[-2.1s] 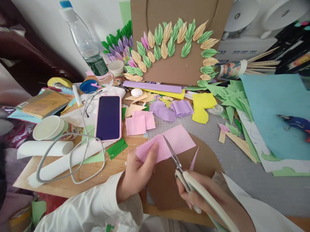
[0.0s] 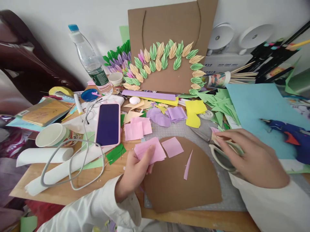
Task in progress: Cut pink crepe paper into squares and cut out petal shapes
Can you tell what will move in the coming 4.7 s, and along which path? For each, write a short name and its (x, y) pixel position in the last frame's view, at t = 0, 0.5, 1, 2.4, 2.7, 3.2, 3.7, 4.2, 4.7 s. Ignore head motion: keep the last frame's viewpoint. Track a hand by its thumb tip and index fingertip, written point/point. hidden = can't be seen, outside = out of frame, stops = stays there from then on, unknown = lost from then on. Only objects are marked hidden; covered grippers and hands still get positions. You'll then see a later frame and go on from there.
folded pink crepe paper stack: (150, 150) (150, 149) (161, 168) (168, 156) (170, 159) (172, 172) (174, 173) (177, 175) (176, 181)
small pink crepe paper square: (172, 147) (176, 153) (173, 177) hidden hidden hidden hidden hidden hidden
left hand: (152, 146)/(148, 169) (153, 144)/(149, 164) (174, 183)/(161, 184) (166, 157)/(166, 156) (171, 160)/(165, 163) (177, 176)/(173, 189) (180, 177)/(178, 194) (176, 173)/(174, 193) (184, 194)/(181, 208)
right hand: (216, 140)/(212, 137) (176, 147)/(177, 150) (170, 167)/(173, 170) (175, 156)/(174, 155) (175, 159)/(180, 168) (175, 160)/(184, 172) (178, 159)/(185, 174) (184, 164)/(184, 175) (179, 162)/(178, 172)

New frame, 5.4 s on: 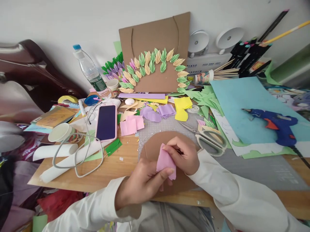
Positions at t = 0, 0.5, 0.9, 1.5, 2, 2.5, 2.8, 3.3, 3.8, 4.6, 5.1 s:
folded pink crepe paper stack: (166, 162) (163, 156) (153, 150) (127, 125) (136, 132) (159, 151) (157, 149) (163, 144) (156, 158) (155, 139) (155, 140)
pink crepe paper square: (128, 128) (128, 128) (128, 128) (131, 126) (136, 133) (142, 136) (146, 137) (152, 141) hidden hidden hidden
left hand: (172, 170)/(173, 186) (165, 156)/(164, 169) (149, 142)/(147, 144) (129, 130)/(128, 121) (133, 133)/(135, 133) (153, 147)/(163, 143) (152, 149)/(159, 144) (146, 134)/(143, 146) (154, 147)/(145, 158) (153, 143)/(156, 139) (153, 143)/(156, 137)
right hand: (163, 145)/(167, 152) (167, 147)/(169, 154) (164, 147)/(165, 150) (165, 142)/(164, 145) (162, 146)/(164, 141) (169, 147)/(167, 148) (170, 145)/(167, 150) (169, 140)/(172, 141) (161, 152)/(160, 156) (166, 141)/(161, 139) (165, 140)/(160, 136)

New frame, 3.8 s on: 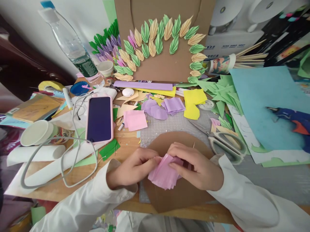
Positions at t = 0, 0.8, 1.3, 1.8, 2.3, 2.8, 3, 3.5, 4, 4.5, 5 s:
folded pink crepe paper stack: (166, 172) (163, 145) (163, 147) (164, 152) (165, 158) (167, 160) (166, 160) (164, 162) (166, 158) (168, 159) (169, 146)
left hand: (163, 157)/(151, 171) (160, 150)/(165, 145) (161, 150)/(164, 143) (166, 160)/(171, 145) (174, 163)/(165, 141) (161, 147)/(162, 143) (163, 148)/(163, 148) (164, 148)/(164, 151) (172, 157)/(166, 146) (168, 168)/(175, 139) (168, 148)/(168, 142)
right hand: (171, 164)/(171, 168) (178, 149)/(172, 147) (175, 146)/(169, 142) (170, 159)/(163, 139) (167, 162)/(163, 153) (169, 170)/(166, 146) (176, 173)/(163, 149) (174, 165)/(172, 167) (173, 157)/(171, 161) (174, 156)/(169, 157) (174, 148)/(175, 146)

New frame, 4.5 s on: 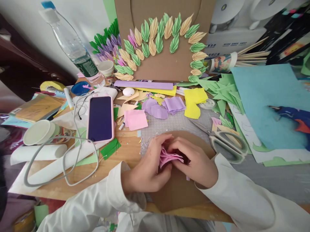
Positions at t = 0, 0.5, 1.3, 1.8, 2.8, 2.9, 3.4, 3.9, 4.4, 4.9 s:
folded pink crepe paper stack: (168, 158) (169, 146) (169, 144) (171, 146) (171, 146) (170, 145) (165, 145) (162, 150) (165, 151) (162, 152)
left hand: (168, 167)/(175, 138) (168, 147)/(168, 141) (162, 143)/(165, 145) (170, 152)/(171, 155) (163, 151)/(171, 149) (163, 151)/(170, 149) (166, 151)/(172, 140) (170, 152)/(174, 149) (165, 146)/(170, 154) (167, 155)/(173, 151)
right hand: (174, 155)/(170, 156) (175, 147)/(175, 145) (180, 142)/(185, 147) (179, 144)/(183, 148) (183, 152)/(183, 155) (181, 150)/(181, 151) (175, 149)/(174, 151) (174, 150)/(174, 153) (172, 153)/(172, 157) (175, 151)/(174, 155)

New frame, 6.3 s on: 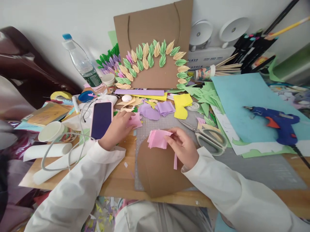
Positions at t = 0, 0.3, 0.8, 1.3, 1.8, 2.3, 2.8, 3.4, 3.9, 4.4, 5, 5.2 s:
folded pink crepe paper stack: (158, 139) (158, 141) (157, 156) (157, 151) (157, 145) (157, 145) (157, 143) (161, 163) (157, 149) (157, 146) (160, 145) (160, 145)
pink crepe paper square: (135, 120) (133, 121) (151, 141) (150, 135) (149, 132) (147, 136) (146, 136) (146, 136) hidden hidden hidden hidden
left hand: (136, 125)/(136, 118) (135, 125)/(133, 125) (160, 148)/(150, 142) (156, 142)/(146, 138) (154, 140)/(151, 139) (154, 145)/(151, 143) (154, 143)/(151, 141) (148, 135)/(149, 136) (153, 144)/(161, 144) (156, 151)/(163, 146) (157, 148)/(163, 154) (159, 151)/(165, 149)
right hand: (165, 136)/(167, 136) (165, 138)/(166, 138) (163, 151)/(162, 152) (164, 146)/(164, 147) (164, 141)/(164, 141) (163, 141)/(163, 140) (163, 138)/(163, 132) (167, 149)/(167, 150) (162, 144)/(160, 144) (163, 142)/(163, 142) (166, 139)/(166, 139) (165, 139)/(166, 141)

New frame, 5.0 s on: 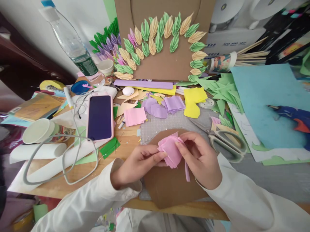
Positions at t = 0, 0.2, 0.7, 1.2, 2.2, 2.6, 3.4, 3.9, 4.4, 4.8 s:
folded pink crepe paper stack: (170, 150) (171, 151) (169, 150) (174, 146) (173, 147) (176, 147) (168, 154) (172, 152) (172, 147) (167, 160)
pink crepe paper square: (135, 116) (135, 116) (135, 116) (135, 116) (134, 123) (141, 125) (159, 149) (157, 148) (156, 147) (159, 143)
left hand: (167, 155)/(175, 162) (172, 160)/(178, 157) (168, 154)/(170, 151) (135, 119)/(137, 108) (127, 121)/(127, 122) (139, 124)/(133, 127) (164, 153)/(154, 155) (167, 163)/(159, 160) (161, 148)/(161, 134) (162, 149)/(166, 138)
right hand: (178, 144)/(178, 144) (178, 144)/(178, 146) (174, 145)/(173, 138) (180, 139)/(177, 138) (179, 141)/(177, 140) (183, 141)/(180, 141) (175, 149)/(176, 151) (176, 148)/(176, 141) (189, 142)/(193, 142) (176, 154)/(178, 156)

